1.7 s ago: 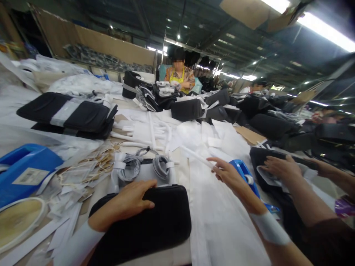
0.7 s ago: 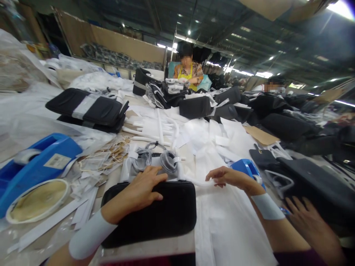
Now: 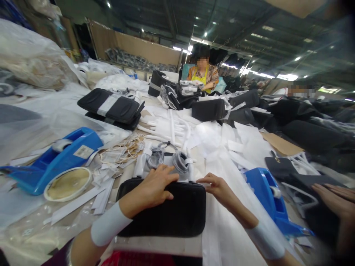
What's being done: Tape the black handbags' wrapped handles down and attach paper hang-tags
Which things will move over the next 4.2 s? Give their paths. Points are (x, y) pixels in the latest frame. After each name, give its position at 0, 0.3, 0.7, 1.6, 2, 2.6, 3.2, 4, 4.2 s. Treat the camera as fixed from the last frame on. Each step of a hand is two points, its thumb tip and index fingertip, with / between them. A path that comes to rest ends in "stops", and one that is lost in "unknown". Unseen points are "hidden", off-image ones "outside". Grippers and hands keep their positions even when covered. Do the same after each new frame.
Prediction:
black handbag with wrapped handles: (162, 206) (162, 206) (163, 206) (162, 204) (159, 205) (158, 202) (163, 201) (160, 198) (160, 195)
left hand: (169, 195)/(176, 184) (169, 197)/(177, 184) (170, 198)/(177, 185) (168, 191)/(156, 182) (164, 181)/(157, 182) (168, 150)/(180, 144) (171, 149)/(171, 150) (173, 152)/(171, 154) (172, 152)/(171, 154)
right hand: (203, 187)/(198, 184) (193, 181)/(193, 178) (193, 179)/(193, 174) (191, 178)/(191, 181) (180, 182)/(177, 172) (167, 190)/(161, 183) (167, 189)/(163, 187) (215, 147)/(210, 148) (201, 144)/(202, 141)

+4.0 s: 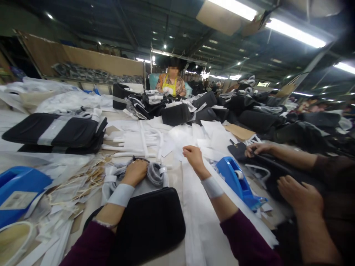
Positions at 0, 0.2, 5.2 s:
left hand: (146, 166)/(146, 169) (145, 166)/(145, 169) (128, 160)/(133, 158)
right hand: (183, 151)/(180, 153) (174, 150)/(174, 147) unknown

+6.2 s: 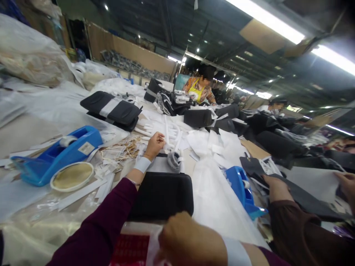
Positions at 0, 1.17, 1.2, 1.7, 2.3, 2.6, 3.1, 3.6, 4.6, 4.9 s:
translucent wrapping strip: (159, 163) (157, 183) (157, 184) (160, 181) (160, 190) (159, 193) (158, 196) (155, 202) stops
left hand: (165, 143)/(164, 138) (163, 154)/(167, 155) (162, 155)/(167, 155) (164, 154)/(169, 154) (155, 196)/(166, 190) (157, 195)/(166, 189) (156, 196)/(166, 189) (156, 207)/(165, 192) stops
right hand: (155, 243)/(166, 247) (159, 185)/(155, 185) (159, 187)/(155, 187) (156, 211)/(152, 199) (167, 215)/(161, 217) (184, 238)/(179, 238) (178, 246)/(171, 240) outside outside outside

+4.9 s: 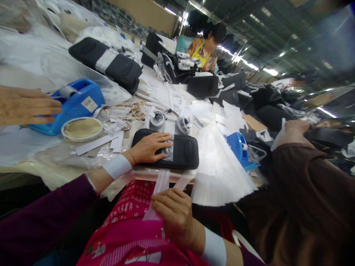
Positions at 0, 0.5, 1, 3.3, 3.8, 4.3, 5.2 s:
piece of clear tape: hidden hidden hidden (252, 148) (268, 155) (260, 169) (167, 130)
left hand: (166, 156)/(174, 145) (159, 152)/(169, 152) (161, 148)/(163, 149) unknown
right hand: (161, 208)/(151, 211) (170, 133)/(168, 135) (169, 133)/(169, 135) (256, 152)/(254, 151) (270, 161)/(268, 159) (256, 169)/(255, 172) (167, 129)/(167, 130)

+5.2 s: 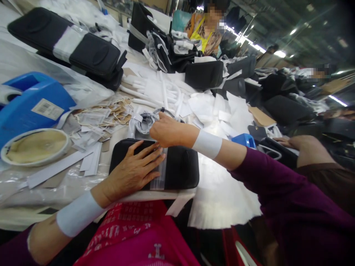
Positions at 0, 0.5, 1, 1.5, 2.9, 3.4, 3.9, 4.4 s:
black handbag with wrapped handles: (155, 164) (155, 164) (155, 164) (159, 163) (162, 162) stops
translucent wrapping strip: (159, 166) (161, 160) (159, 160) (161, 157) stops
piece of clear tape: (156, 142) (162, 129) (163, 129) (162, 130) (165, 130) stops
brown paper hang-tag with string: hidden hidden hidden hidden (132, 75) (136, 74) (163, 78) (202, 83)
left hand: (158, 172)/(166, 158) (159, 170)/(167, 157) (156, 169)/(165, 153) (135, 152)/(133, 138) (128, 64)/(127, 64) (130, 36)/(126, 31) (155, 37)/(154, 30) (178, 88)/(174, 93)
right hand: (156, 139)/(157, 139) (163, 127)/(164, 121) (180, 114)/(182, 105) (179, 140)/(188, 125) (140, 84)/(134, 76) (132, 74)/(134, 68) (165, 67)/(168, 69) (199, 78)/(200, 82)

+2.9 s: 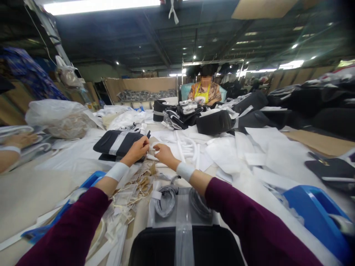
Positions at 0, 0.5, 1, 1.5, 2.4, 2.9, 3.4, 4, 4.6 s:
brown paper hang-tag with string: (152, 153) (153, 155) (172, 158) (209, 146) (190, 177) (192, 172) (191, 169) (186, 170) (205, 160)
left hand: (149, 147)/(149, 147) (147, 137)/(145, 135) (160, 136)/(159, 133) (188, 157)/(185, 161) (185, 182)/(186, 185) (185, 171)/(183, 174) (185, 171)/(179, 165) (181, 169)/(180, 161) (196, 177)/(197, 178)
right hand: (158, 158)/(154, 153) (152, 154)/(152, 151) (171, 149)/(174, 149) (204, 143)/(207, 144) (192, 182)/(190, 181) (189, 167)/(189, 169) (193, 168)/(192, 168) (186, 175)/(187, 174) (201, 166)/(196, 167)

